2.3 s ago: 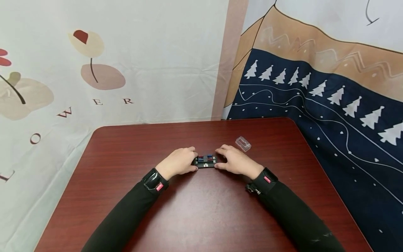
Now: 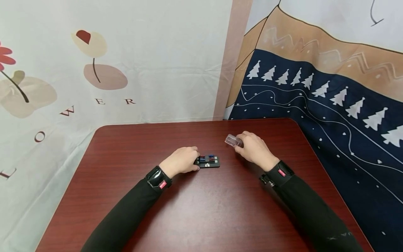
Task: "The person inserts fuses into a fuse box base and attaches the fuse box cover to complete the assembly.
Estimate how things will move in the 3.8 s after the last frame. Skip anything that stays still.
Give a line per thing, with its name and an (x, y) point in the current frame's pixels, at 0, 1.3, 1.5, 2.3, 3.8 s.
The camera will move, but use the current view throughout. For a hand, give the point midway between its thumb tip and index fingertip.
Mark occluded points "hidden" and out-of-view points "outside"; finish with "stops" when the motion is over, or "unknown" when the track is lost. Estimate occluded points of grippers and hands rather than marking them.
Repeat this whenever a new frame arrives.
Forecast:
clear plastic fuse box cover: (234, 141) (207, 157) stops
right hand: (237, 143) (210, 158) stops

